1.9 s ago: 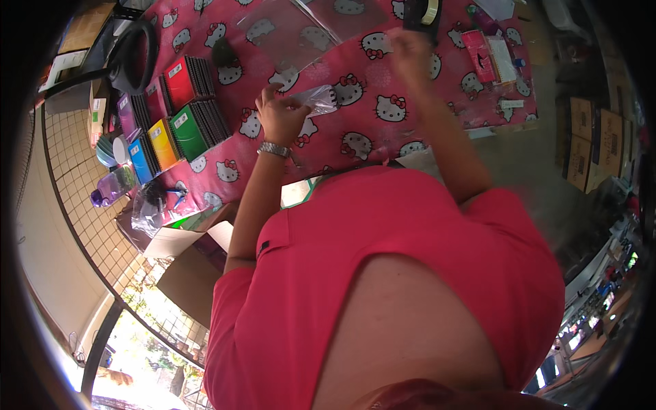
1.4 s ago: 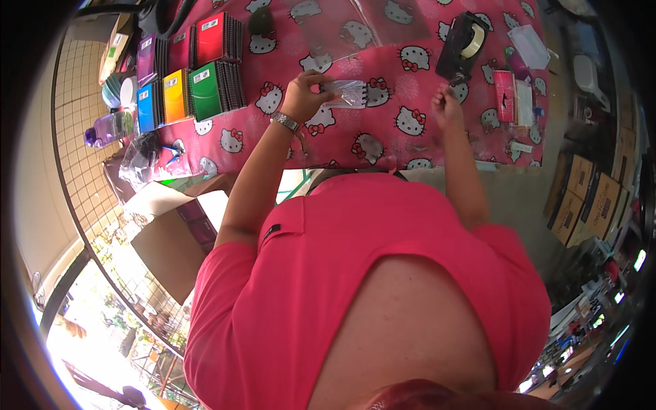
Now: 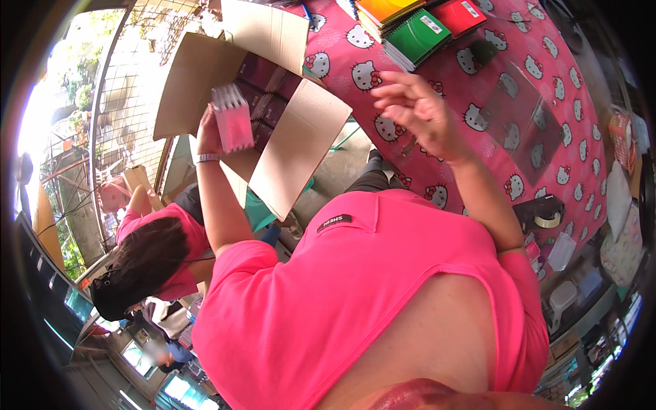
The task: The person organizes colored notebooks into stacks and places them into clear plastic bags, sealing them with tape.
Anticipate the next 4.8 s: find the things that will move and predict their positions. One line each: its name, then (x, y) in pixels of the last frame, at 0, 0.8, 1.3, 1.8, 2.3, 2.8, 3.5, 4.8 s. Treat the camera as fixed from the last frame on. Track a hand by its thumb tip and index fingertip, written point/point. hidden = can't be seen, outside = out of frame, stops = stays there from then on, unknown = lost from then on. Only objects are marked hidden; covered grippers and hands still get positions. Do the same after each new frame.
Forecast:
bundle of assorted spiral notebooks: hidden hidden hidden outside outside outside (371, 54) (359, 49)
left hand: (209, 106)/(224, 95) outside outside outside outside outside (362, 45)/(366, 46) (348, 46)/(357, 45)
right hand: (393, 109)/(384, 77) (502, 16)/(503, 16) outside outside outside (468, 20)/(486, 34) (424, 27)/(440, 20) outside

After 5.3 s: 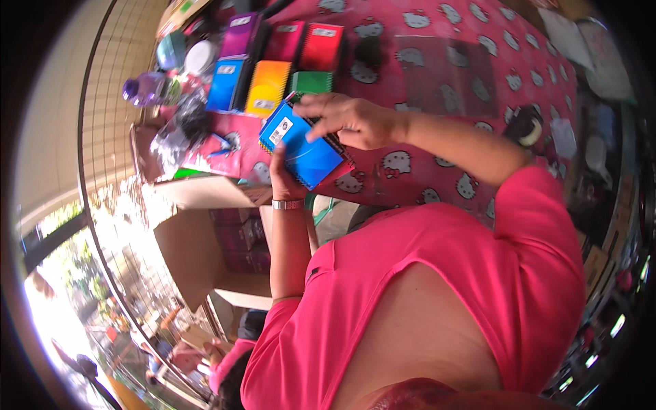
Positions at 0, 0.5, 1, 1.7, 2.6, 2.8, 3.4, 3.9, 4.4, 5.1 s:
bundle of assorted spiral notebooks: (303, 143) (403, 134) (389, 139) (456, 132) (431, 83) (430, 82) (432, 80) (444, 79) stops
clear plastic wrapping sheet: hidden hidden hidden hidden hidden hidden (421, 101) (426, 101) (423, 103) (437, 84)
pile of clear plastic sheets: (447, 77) (447, 77) (447, 77) (452, 78) (432, 84) (441, 85) stops
left hand: (278, 143)/(296, 126) (401, 148)/(395, 115) (388, 147)/(391, 131) (419, 50)/(413, 31) (388, 88)/(382, 84) (403, 132)/(409, 121) (401, 123)/(404, 120) (406, 120)/(412, 108) (398, 114)/(402, 107) (432, 116)/(441, 94)
right hand: (336, 138)/(312, 135) (410, 148)/(423, 121) (406, 157)/(415, 124) (474, 126)/(471, 129) (452, 78)/(445, 97) (452, 77)/(442, 95) (455, 75)/(447, 89) (437, 128)/(439, 127) (436, 128)/(442, 127) (464, 76)/(464, 73)

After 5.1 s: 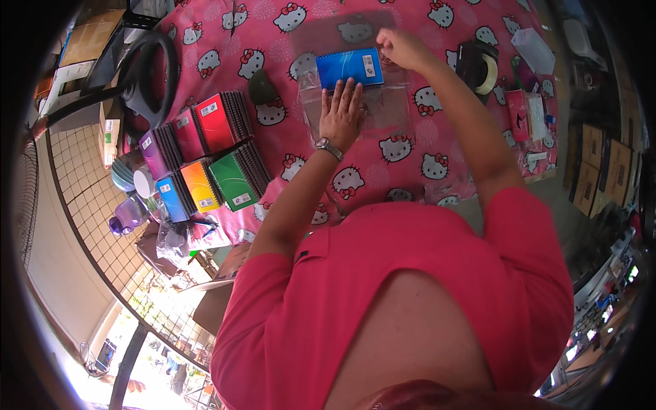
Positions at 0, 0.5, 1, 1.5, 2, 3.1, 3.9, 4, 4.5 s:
clear plastic wrapping sheet: (352, 75) (354, 72) (355, 70) (356, 69) (351, 66) (341, 64) (345, 72) (347, 70) (350, 68)
left hand: (363, 113)/(360, 85) (369, 111)/(364, 84) (367, 108)/(363, 84) (339, 63)/(344, 46) (342, 69)/(342, 60) (344, 88)/(337, 63) (348, 92)/(350, 72) (350, 94)/(355, 69) (355, 150)/(339, 125)
right hand: (378, 46)/(378, 41) (352, 25)/(350, 20) (345, 22)/(345, 19) (364, 77)/(358, 73) (353, 97)/(354, 83) (478, 119)/(474, 118) (356, 79)/(366, 70) (358, 77)/(369, 67) (262, 97)/(253, 89)

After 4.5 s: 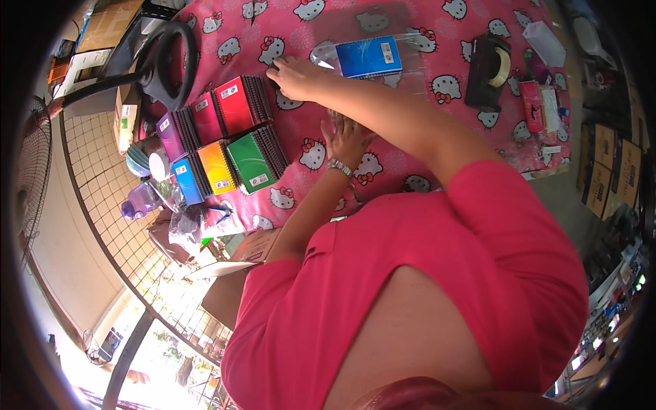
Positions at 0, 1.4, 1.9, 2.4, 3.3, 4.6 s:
bundle of assorted spiral notebooks: (368, 57) (399, 42) (387, 122) (386, 119) (383, 123) (381, 114)
clear plastic wrapping sheet: (367, 57) (400, 41) (388, 120) (386, 116) (383, 121) (381, 114)
dark stone paperweight: (277, 80) (333, 126) stops
left hand: (373, 137)/(357, 112) outside/(394, 13) (348, 122)/(365, 110) (373, 115)/(380, 106) (387, 128)/(385, 121) (368, 128)/(362, 124)
right hand: (281, 83)/(272, 75) (398, 79)/(436, 50) (416, 135)/(412, 81) (413, 121)/(401, 101) (400, 125)/(403, 120) (386, 128)/(381, 91)

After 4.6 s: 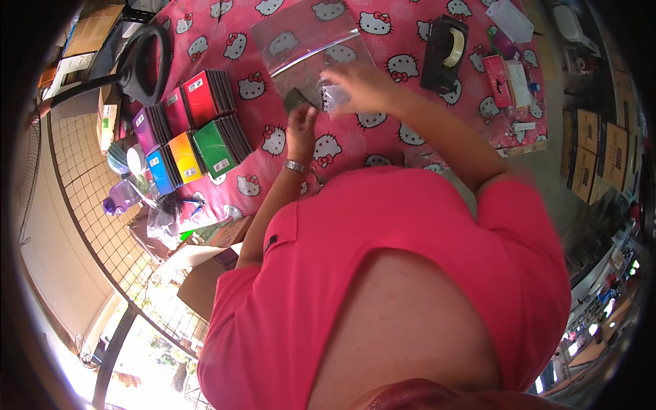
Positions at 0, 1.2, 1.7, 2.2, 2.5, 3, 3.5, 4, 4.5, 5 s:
bundle of assorted spiral notebooks: (334, 96) (356, 131) (358, 133) (349, 127) (357, 125) (360, 124) (358, 120) (223, 287) hidden hidden
clear plastic wrapping sheet: (334, 96) (356, 132) (358, 133) (349, 127) (357, 125) (360, 124) (358, 120) (223, 287) hidden hidden
left hand: (321, 111)/(317, 108) (347, 128)/(351, 114) (344, 155)/(354, 132) (355, 133)/(345, 129) (351, 129)/(341, 113) (353, 127)/(347, 112) (350, 123)/(326, 106) (221, 281)/(215, 297) (278, 251)/(284, 250) (128, 176)/(127, 172)
right hand: (337, 108)/(329, 72) (369, 127)/(360, 113) (379, 149)/(373, 140) (366, 120)/(371, 115) (449, 73)/(446, 75) (366, 107)/(375, 103) (367, 135)/(361, 111) (258, 204)/(244, 198) (235, 110)/(234, 107) (184, 103)/(190, 85)

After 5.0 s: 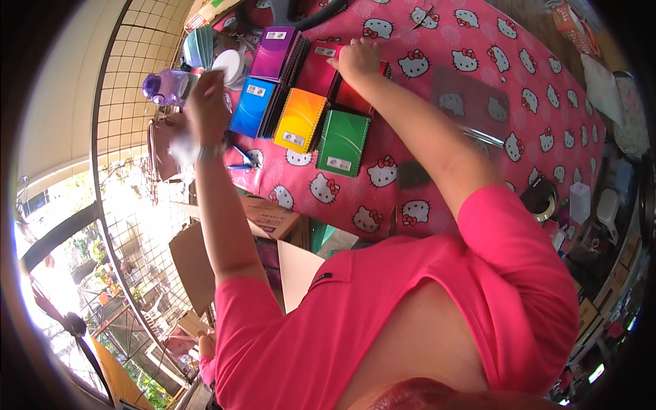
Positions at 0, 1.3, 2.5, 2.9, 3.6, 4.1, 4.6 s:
bundle of assorted spiral notebooks: hidden (293, 158) (304, 192) (307, 190) (303, 183) (444, 180) (447, 201)
left hand: (222, 78)/(222, 71) (262, 166)/(281, 147) (283, 191)/(295, 179) (265, 191)/(278, 171) (274, 178)/(289, 165) (438, 197)/(446, 168) (438, 209)/(445, 180)
right hand: (330, 62)/(348, 52) (355, 79)/(383, 69) (310, 105)/(327, 83) (261, 165)/(255, 163) (252, 119)/(248, 113) (449, 208)/(471, 162) (445, 218)/(469, 203)

